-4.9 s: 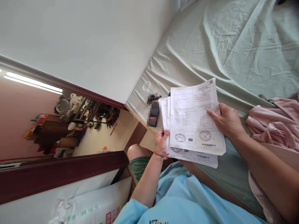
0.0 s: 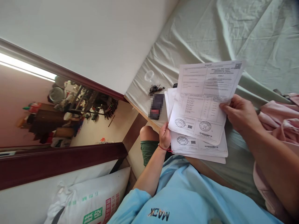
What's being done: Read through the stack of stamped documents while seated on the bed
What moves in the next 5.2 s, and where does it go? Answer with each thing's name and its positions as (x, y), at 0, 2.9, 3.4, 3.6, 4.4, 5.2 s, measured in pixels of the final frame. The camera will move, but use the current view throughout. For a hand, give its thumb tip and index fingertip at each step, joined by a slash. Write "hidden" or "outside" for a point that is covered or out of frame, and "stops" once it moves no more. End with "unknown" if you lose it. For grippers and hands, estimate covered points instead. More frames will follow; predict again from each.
stack of stamped documents: (195, 134) (195, 127) (196, 121) (195, 121) (194, 121) (201, 130)
stamped document sheet: (205, 101) hidden (197, 114) (195, 116) (194, 118) (201, 129)
left hand: (170, 125)/(173, 125) (171, 123)/(173, 126) (171, 123)/(173, 127) (171, 123)/(173, 128) (171, 124)/(173, 128) (176, 127)/(176, 131)

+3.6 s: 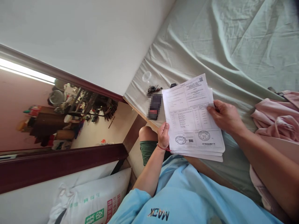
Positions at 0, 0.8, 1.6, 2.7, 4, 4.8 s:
stack of stamped documents: (192, 120) (192, 120) (198, 129) (200, 133) stops
stamped document sheet: (192, 115) (192, 117) (198, 128) (200, 131) stops
left hand: (169, 123)/(171, 127) (169, 123)/(171, 128) (174, 127)/(174, 130) (176, 127)/(175, 132) stops
right hand: (207, 107)/(217, 112) (207, 109)/(214, 114) (224, 97)/(231, 77) (209, 103)/(209, 107) (193, 96)/(191, 99) (192, 97)/(190, 101)

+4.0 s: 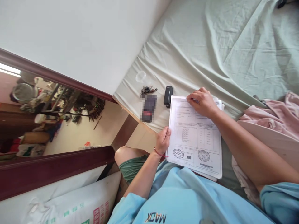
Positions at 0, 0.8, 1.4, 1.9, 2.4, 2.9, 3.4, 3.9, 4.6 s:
right hand: (188, 100)/(186, 103) (187, 101)/(185, 104) (186, 99)/(184, 101) (185, 99)/(183, 101) (185, 99)/(183, 102) (184, 99)/(184, 103) (184, 97)/(183, 101) (185, 97)/(182, 101) (184, 98)/(180, 100)

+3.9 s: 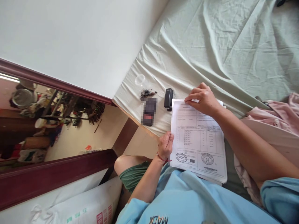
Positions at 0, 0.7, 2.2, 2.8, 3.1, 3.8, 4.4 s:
left hand: (173, 134)/(174, 139) (173, 135)/(174, 140) (173, 135)/(174, 138) (173, 136)/(174, 141) (173, 135)/(175, 135) (173, 130)/(175, 132) (173, 132)/(175, 132)

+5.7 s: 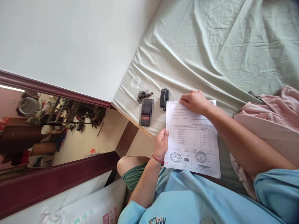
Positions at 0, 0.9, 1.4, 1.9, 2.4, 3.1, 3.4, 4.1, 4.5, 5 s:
stack of stamped documents: (192, 137) (184, 137) (185, 136) (186, 136) (186, 136) (187, 138) (187, 139) (182, 132) (182, 128) (178, 122)
stamped document sheet: (192, 137) (184, 137) (185, 136) (186, 136) (186, 136) (187, 138) (187, 139) (182, 132) (182, 128) (178, 122)
left hand: (169, 130)/(171, 135) (165, 132)/(166, 135) (159, 130)/(160, 130) (162, 107)/(165, 101) (163, 107)/(166, 103) (163, 114)/(160, 104) (160, 130)/(156, 124) (162, 139)/(164, 146) (162, 136)/(165, 142) (159, 133)/(162, 137)
right hand: (182, 100)/(182, 106) (183, 103)/(183, 106) (186, 102)/(183, 105) (185, 102)/(183, 105) (185, 102)/(183, 105) (187, 103)/(183, 107) (184, 103)/(181, 107) (188, 96)/(186, 99) (189, 92)/(185, 93) (189, 91)/(187, 90)

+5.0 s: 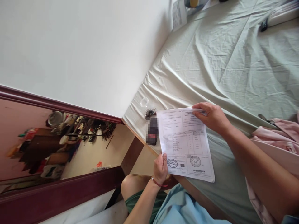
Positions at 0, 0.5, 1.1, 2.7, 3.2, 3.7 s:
stack of stamped documents: (185, 143) (178, 135) (178, 135) hidden hidden (183, 135)
stamped document sheet: (185, 143) (178, 137) (178, 135) (188, 167) (176, 184) (183, 148)
right hand: (194, 112)/(192, 111) (188, 118)/(192, 119) (192, 114)/(193, 115) (192, 149)/(182, 148) (201, 169)/(191, 170) (200, 107)/(199, 105)

